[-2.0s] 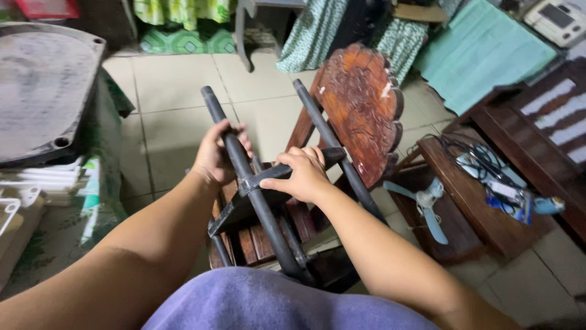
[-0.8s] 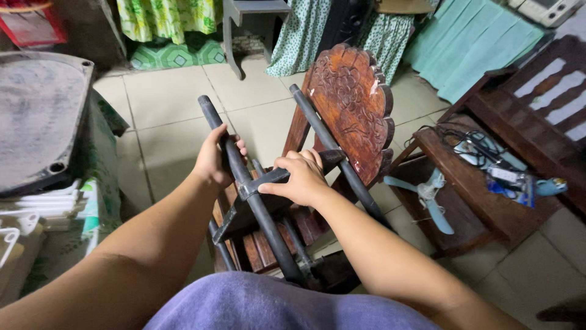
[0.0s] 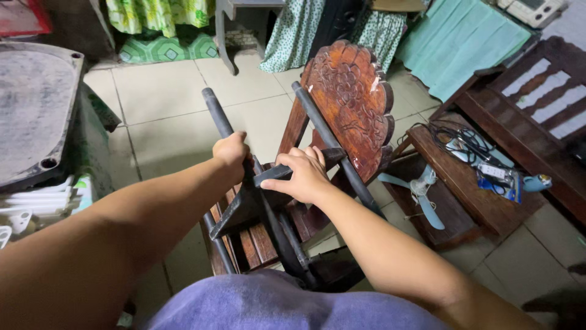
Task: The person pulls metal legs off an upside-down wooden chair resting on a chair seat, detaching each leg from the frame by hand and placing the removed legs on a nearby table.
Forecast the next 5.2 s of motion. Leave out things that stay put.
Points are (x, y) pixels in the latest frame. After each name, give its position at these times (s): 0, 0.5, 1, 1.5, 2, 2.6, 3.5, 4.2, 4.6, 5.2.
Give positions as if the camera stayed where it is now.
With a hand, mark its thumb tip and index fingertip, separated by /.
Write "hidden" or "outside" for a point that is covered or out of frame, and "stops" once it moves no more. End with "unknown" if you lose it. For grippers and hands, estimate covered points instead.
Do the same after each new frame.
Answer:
black tube leg: (314, 116) (321, 116) (320, 117) (318, 112) (322, 116) (316, 114) (326, 113) stops
left hand: (243, 131)/(245, 142) (246, 122)/(240, 133) (248, 127)/(248, 136) (238, 109)/(233, 126) (241, 120)/(241, 131) (241, 126)/(238, 144) (246, 107)/(242, 120) (245, 122)/(245, 129) (205, 115)/(229, 126) (247, 116)/(244, 128)

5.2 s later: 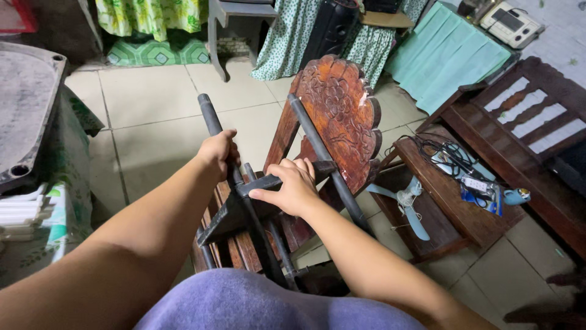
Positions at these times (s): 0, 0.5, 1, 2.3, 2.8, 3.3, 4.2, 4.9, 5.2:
black tube leg: (220, 140) (213, 145) (205, 142) (217, 146) (218, 151) (218, 146) (222, 153) (213, 150) (121, 83)
black tube leg: (309, 128) (303, 128) (295, 123) (306, 128) (307, 128) (307, 129) (310, 128) (302, 128) (302, 123)
left hand: (233, 131)/(230, 142) (222, 127)/(225, 142) (197, 136)/(215, 153) (218, 109)/(217, 126) (224, 122)/(222, 130) (213, 126)/(229, 139) (237, 138)/(234, 149) (229, 146)/(223, 159) (144, 86)/(143, 98)
right hand: (253, 198)/(269, 179) (249, 199)/(265, 183) (236, 193)/(256, 180) (234, 212)/(248, 196) (228, 214)/(246, 191) (230, 211)/(249, 198) (230, 208)/(243, 192) (228, 212)/(242, 199) (227, 210)/(241, 201)

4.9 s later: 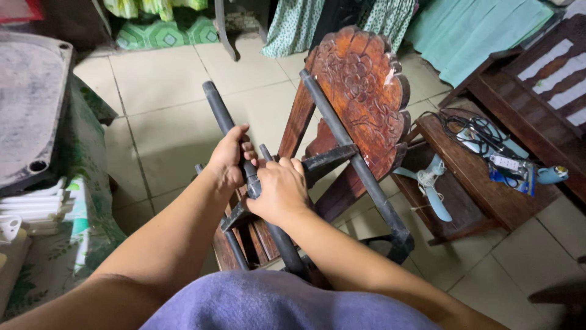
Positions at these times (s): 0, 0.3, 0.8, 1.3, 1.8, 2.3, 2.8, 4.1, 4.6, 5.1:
black plastic shelf rack frame: (284, 200) (288, 193) (279, 197) (270, 192) (265, 191) (258, 188) (251, 186) (275, 190) (291, 187) (276, 199)
black tube leg: (232, 134) (133, 64) (193, 137) (163, 146) (53, 142) (26, 138) (29, 138) (40, 150) stops
black tube leg: (326, 108) (326, 104) (324, 107) (319, 109) (315, 109) (310, 108) (302, 104) (315, 101) (317, 98) (314, 109)
left hand: (246, 128)/(241, 143) (156, 66)/(156, 79) (206, 135)/(202, 143) (171, 146)/(175, 150) (76, 154)/(49, 154) (25, 158)/(15, 143) (45, 156)/(4, 147) (265, 176)/(232, 156) (252, 174)/(237, 158) (207, 177)/(189, 150)
right hand: (249, 198)/(263, 185) (249, 197)/(262, 188) (244, 195)/(260, 180) (237, 186)/(255, 174) (234, 184)/(253, 173) (230, 180)/(251, 170) (222, 181)/(242, 168) (289, 142)/(280, 122) (352, 166)/(361, 146) (329, 201)/(332, 194)

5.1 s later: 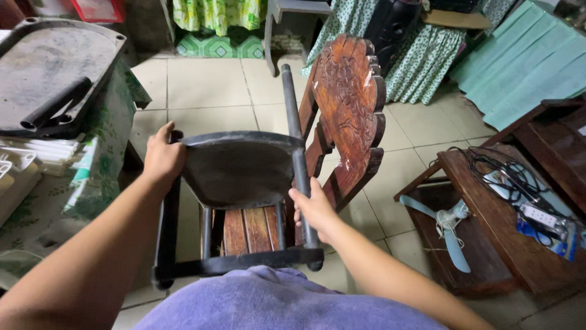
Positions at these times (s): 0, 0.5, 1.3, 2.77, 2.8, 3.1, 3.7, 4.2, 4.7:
black plastic shelf rack frame: (240, 179) (234, 176) (244, 180) (199, 166) (198, 165) (203, 171) (184, 160) (187, 155) (182, 148)
black tube leg: (291, 101) (281, 98) (240, 89) (263, 105) (263, 106) (278, 117) (270, 117) (272, 117) (267, 110)
left hand: (181, 145)/(172, 119) (289, 120)/(270, 129) (261, 95)/(256, 105) (246, 176)/(224, 153) (242, 180)/(222, 158) (252, 191)/(239, 178) (229, 188)/(229, 185) (235, 179)/(227, 187) (228, 178)/(221, 181)
right hand: (290, 191)/(297, 187) (279, 188)/(294, 175) (263, 199)/(268, 194) (248, 198)/(239, 200) (255, 200)/(249, 200) (263, 122)/(263, 131) (251, 111)/(254, 128) (257, 103)/(259, 121) (256, 96)/(259, 115)

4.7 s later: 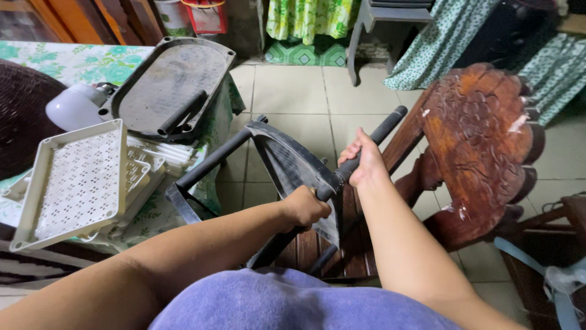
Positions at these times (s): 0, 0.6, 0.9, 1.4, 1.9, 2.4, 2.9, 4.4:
black plastic shelf rack frame: (288, 176) (290, 175) (287, 174) (291, 170) (299, 184) (326, 213) (331, 214) (306, 190)
black tube leg: (371, 142) (374, 145) (371, 143) (372, 140) (348, 104) (324, 117) (314, 110) (357, 90)
left hand: (329, 212)/(321, 214) (326, 207)/(321, 211) (325, 210)/(318, 212) (333, 201)/(324, 203) (355, 148)/(349, 177) (352, 128)/(341, 138) (332, 116)/(327, 125) (313, 161)/(316, 147)
right hand: (361, 126)/(361, 146) (366, 123)/(365, 142) (363, 127)/(363, 144) (371, 129)/(361, 147) (342, 168)/(344, 164) (326, 191)/(333, 186) (327, 194)/(336, 199) (392, 133)/(364, 152)

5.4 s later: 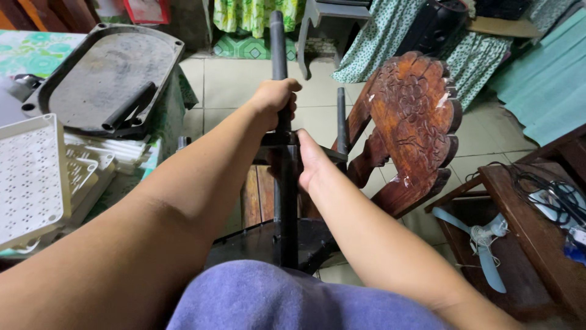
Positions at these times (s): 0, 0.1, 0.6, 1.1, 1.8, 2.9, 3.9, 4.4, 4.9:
black plastic shelf rack frame: (275, 170) (276, 167) (273, 164) (272, 160) (279, 164) (266, 159) (279, 164) (284, 169) (280, 163)
black tube leg: (280, 72) (272, 68) (251, 70) (250, 65) (258, 69) (251, 66) (265, 69) (260, 73) (264, 65)
left hand: (300, 85)/(294, 92) (291, 80)/(286, 87) (273, 74)/(268, 84) (269, 75)/(265, 83) (269, 66)/(270, 81) (260, 68)/(265, 83) (281, 56)/(274, 77) (274, 66)/(272, 82) (282, 54)/(272, 78)
right hand: (293, 129)/(277, 141) (294, 127)/(284, 142) (259, 145)/(274, 132) (261, 144)/(276, 130) (272, 147)/(284, 135) (259, 142)/(273, 122) (273, 151)/(286, 132) (270, 150)/(283, 135) (273, 152)/(285, 128)

